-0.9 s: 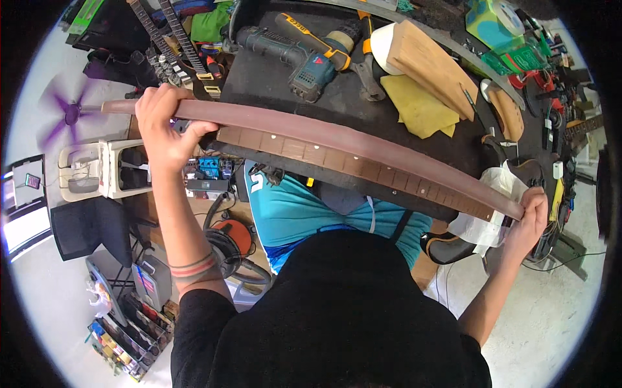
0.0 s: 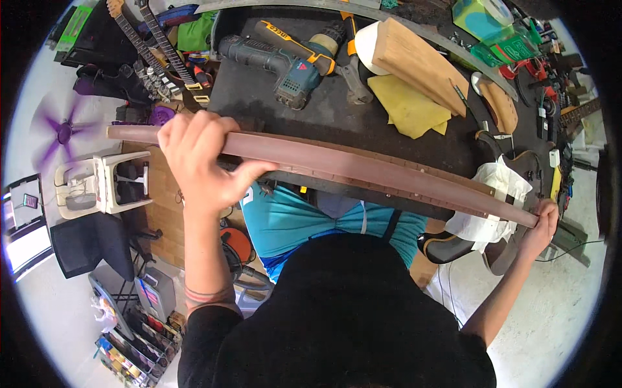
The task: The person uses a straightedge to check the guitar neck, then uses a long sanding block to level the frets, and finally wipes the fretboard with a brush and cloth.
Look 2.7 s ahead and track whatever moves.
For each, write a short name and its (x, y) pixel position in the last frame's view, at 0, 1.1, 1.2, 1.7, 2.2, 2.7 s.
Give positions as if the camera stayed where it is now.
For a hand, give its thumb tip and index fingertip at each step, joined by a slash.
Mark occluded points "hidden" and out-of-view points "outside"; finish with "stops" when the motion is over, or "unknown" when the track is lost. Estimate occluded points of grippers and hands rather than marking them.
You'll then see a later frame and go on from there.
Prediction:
long reddish sanding beam: (358, 169) (369, 184) (365, 184) (336, 185) (353, 174) (345, 166)
left hand: (268, 167)/(218, 131) (249, 174)/(200, 137) (248, 173)/(200, 136) (208, 176)/(166, 144) (276, 171)/(219, 134) (262, 163)/(216, 130)
right hand: (539, 210)/(540, 215) (535, 217)/(536, 224) (536, 218)/(536, 225) (520, 214)/(521, 221) (541, 213)/(542, 219) (539, 212)/(540, 216)

